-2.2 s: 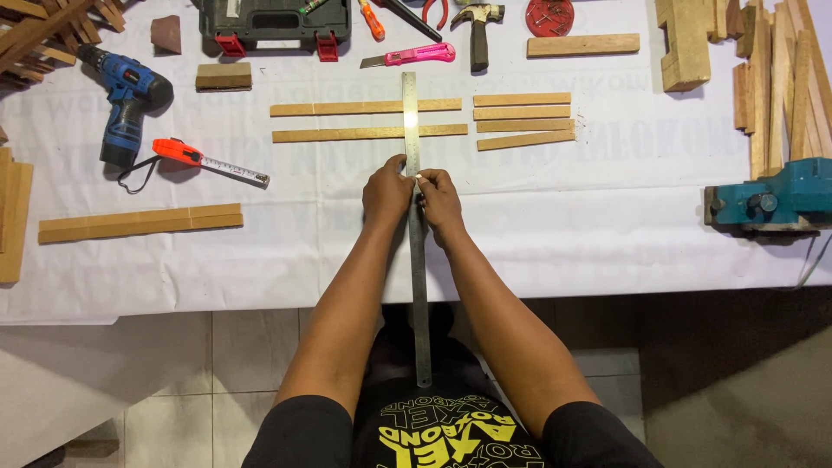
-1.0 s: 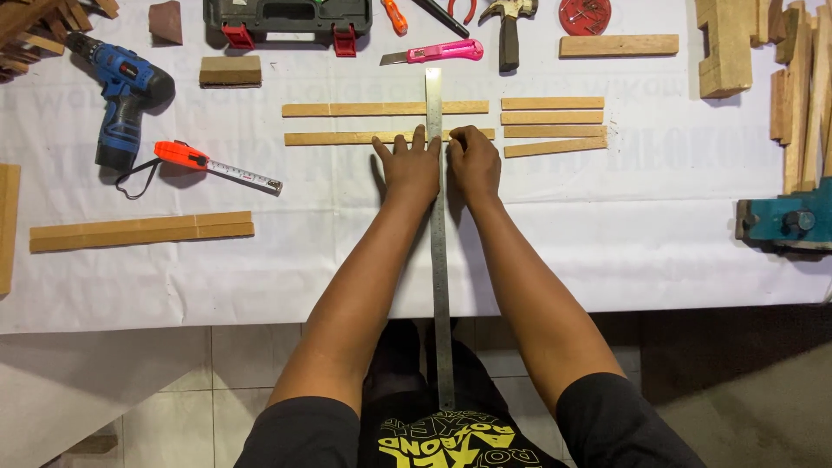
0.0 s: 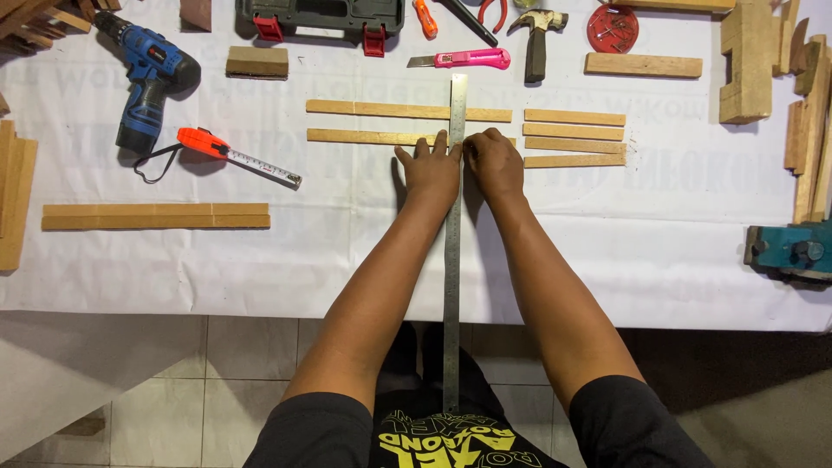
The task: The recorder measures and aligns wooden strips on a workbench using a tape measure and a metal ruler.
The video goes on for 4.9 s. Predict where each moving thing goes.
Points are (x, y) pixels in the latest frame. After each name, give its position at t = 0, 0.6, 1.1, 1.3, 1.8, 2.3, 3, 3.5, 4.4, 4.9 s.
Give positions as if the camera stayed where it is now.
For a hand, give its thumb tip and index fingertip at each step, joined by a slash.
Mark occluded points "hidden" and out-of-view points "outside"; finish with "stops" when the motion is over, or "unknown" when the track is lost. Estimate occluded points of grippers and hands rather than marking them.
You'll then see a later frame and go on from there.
long steel ruler: (452, 244) (452, 244) (425, 241) (406, 242) (398, 244) (397, 248) (401, 247) (404, 238) (404, 238) (411, 241)
small white chalk piece: hidden (466, 201) (437, 213) (415, 212) (401, 205) (401, 211) (409, 207) hidden hidden (418, 195)
left hand: (447, 169)/(457, 143) (455, 187)/(450, 151) (419, 185)/(415, 155) (397, 182)/(395, 152) (392, 187)/(386, 157) (395, 193)/(389, 161) (390, 180)/(400, 140) (391, 166)/(406, 135) (390, 164)/(405, 133) (401, 179)/(399, 142)
right hand: (468, 147)/(469, 143) (467, 202)/(466, 198) (439, 214)/(435, 208) (416, 216)/(413, 210) (403, 211)/(402, 207) (401, 215)/(402, 212) (410, 209)/(412, 206) (416, 131)/(423, 126) (415, 146)/(414, 142) (418, 195)/(422, 194)

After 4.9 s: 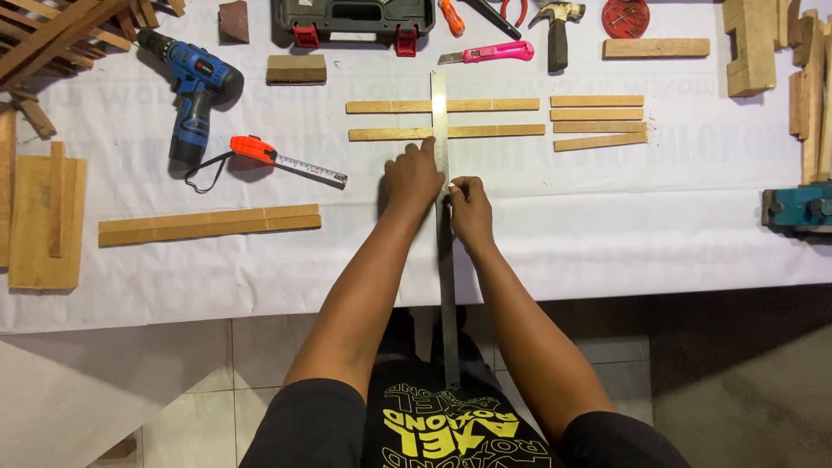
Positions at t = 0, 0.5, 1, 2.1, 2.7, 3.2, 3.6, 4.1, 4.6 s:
long steel ruler: (445, 231) (419, 235) (386, 236) (394, 241) (392, 241) (390, 243) (386, 241) stops
small white chalk piece: (451, 186) (429, 195) (390, 194) (397, 196) (399, 197) (395, 197) (392, 196) stops
left hand: (433, 174)/(428, 139) (417, 182)/(408, 148) (380, 182)/(367, 149) (387, 185)/(378, 153) (384, 187)/(376, 157) (382, 186)/(373, 156) (377, 185)/(370, 156) stops
right hand: (453, 186)/(454, 185) (433, 195)/(431, 191) (393, 196)/(391, 194) (401, 198)/(397, 194) (401, 199)/(398, 194) (397, 199)/(394, 194) (395, 199)/(391, 193) stops

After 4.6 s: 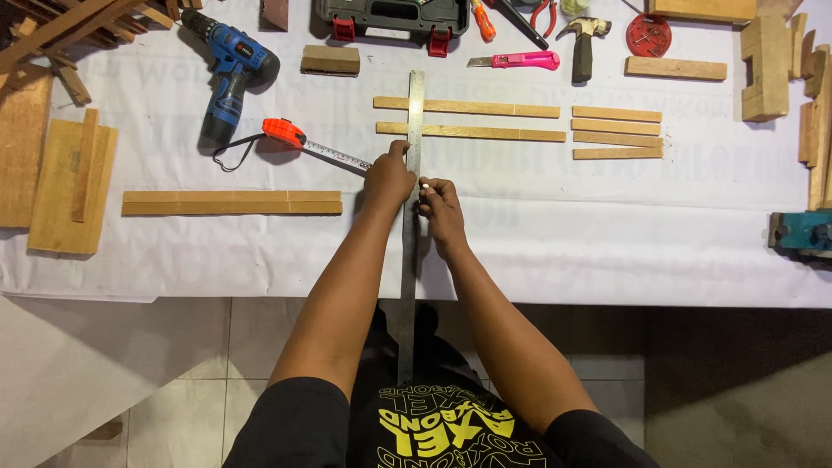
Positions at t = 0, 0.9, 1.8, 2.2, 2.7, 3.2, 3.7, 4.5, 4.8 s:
long steel ruler: (410, 229) (406, 229) (418, 223) (418, 223) (418, 223) (417, 225) (426, 227) (455, 232) (457, 223)
small white chalk piece: (425, 186) (422, 191) hidden hidden (428, 128) (434, 190) (437, 201) (472, 205) (476, 180)
left hand: (408, 175)/(403, 144) (406, 175)/(401, 146) (410, 151)/(421, 120) (411, 149)/(420, 119) (412, 148)/(419, 114) (415, 163)/(410, 133) (423, 205)/(419, 186) (456, 204)/(450, 197) (456, 193)/(450, 183)
right hand: (428, 189)/(423, 183) (425, 193)/(420, 186) (431, 119)/(436, 116) (429, 121)/(431, 117) (433, 132)/(435, 128) (436, 192)/(435, 189) (444, 200)/(442, 196) (477, 201)/(475, 199) (478, 180)/(480, 177)

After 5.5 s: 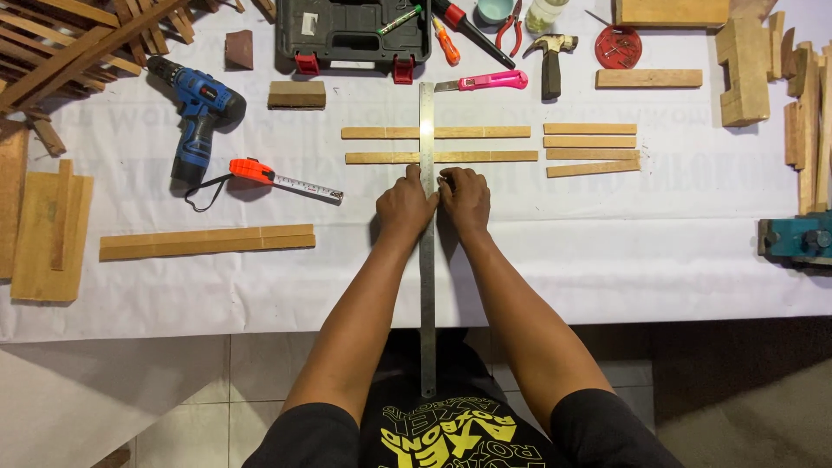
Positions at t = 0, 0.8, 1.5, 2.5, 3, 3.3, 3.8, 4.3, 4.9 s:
long steel ruler: (428, 239) (480, 200) (536, 251) (587, 252) (605, 250) stops
left hand: (437, 195)/(415, 175) (470, 237)/(466, 198) (550, 265)/(552, 251) (589, 262)/(591, 246) (563, 256)/(564, 239) (465, 259)/(465, 241) (351, 259)/(346, 240) (242, 235)/(239, 221) (208, 239)/(211, 233)
right hand: (440, 183)/(444, 175) (480, 218)/(496, 195) (595, 266)/(602, 247) (633, 266)/(634, 245) (565, 252)/(569, 232) (475, 250)/(478, 231) (359, 263)/(357, 243) (270, 250)/(262, 231) (250, 245)/(251, 237)

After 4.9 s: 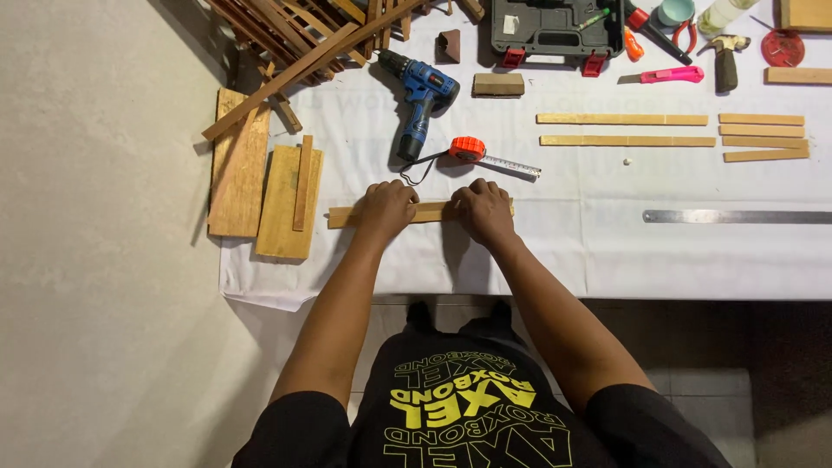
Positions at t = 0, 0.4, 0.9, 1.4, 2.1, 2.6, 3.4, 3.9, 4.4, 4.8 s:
small white chalk piece: (627, 161) (627, 161) (627, 161) (627, 161) (627, 161) (627, 161) (671, 181) (712, 181) (752, 181) (782, 181)
long thin wooden strip: (421, 211) (441, 196) (559, 204) (655, 203) (654, 191) (655, 184) (645, 184) stops
left hand: (412, 205)/(413, 201) (430, 196)/(431, 184) (539, 212)/(543, 196) (624, 205)/(634, 195) (627, 192)/(629, 187) (632, 192)/(630, 178) (680, 180)/(673, 175) (777, 214)/(771, 210) (784, 218)/(772, 215) (803, 252)/(792, 241)
right hand: (453, 213)/(454, 206) (471, 207)/(474, 187) (587, 213)/(591, 205) (676, 214)/(682, 204) (679, 196)/(681, 185) (679, 190)/(678, 182) (676, 186)/(684, 182) (784, 216)/(792, 212) (792, 223)/(796, 219) (803, 243)/(806, 234)

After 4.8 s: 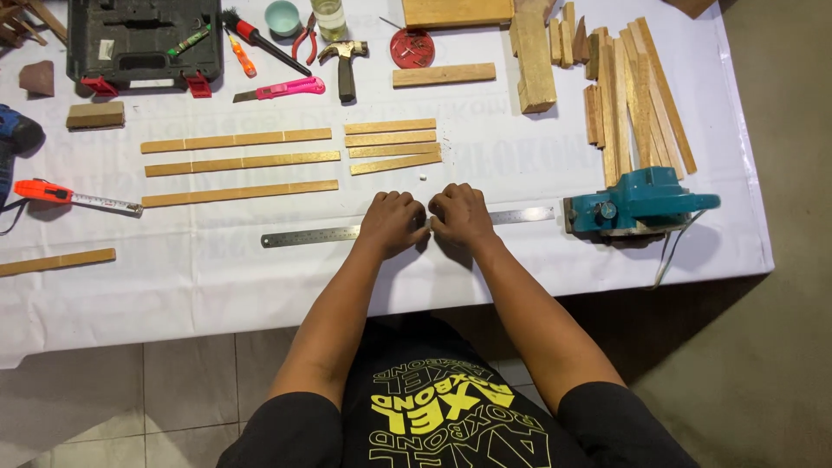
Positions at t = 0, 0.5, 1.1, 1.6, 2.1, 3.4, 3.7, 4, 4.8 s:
long steel ruler: (410, 227) (404, 225) (350, 202) (291, 202) (275, 218) (278, 227) (280, 227) (274, 232) (262, 237)
left hand: (426, 231)/(416, 221) (420, 217)/(417, 213) (355, 202)/(360, 195) (288, 198)/(289, 192) (266, 209)/(262, 200) (263, 211)/(264, 195) (267, 210)/(265, 195) (284, 200)/(273, 178) (398, 176)/(396, 167)
right hand: (432, 220)/(436, 211) (430, 224)/(434, 214) (365, 201)/(381, 176) (294, 193)/(312, 166) (275, 203)/(281, 182) (272, 212)/(278, 187) (274, 211)/(282, 186) (294, 203)/(304, 185) (406, 177)/(409, 165)

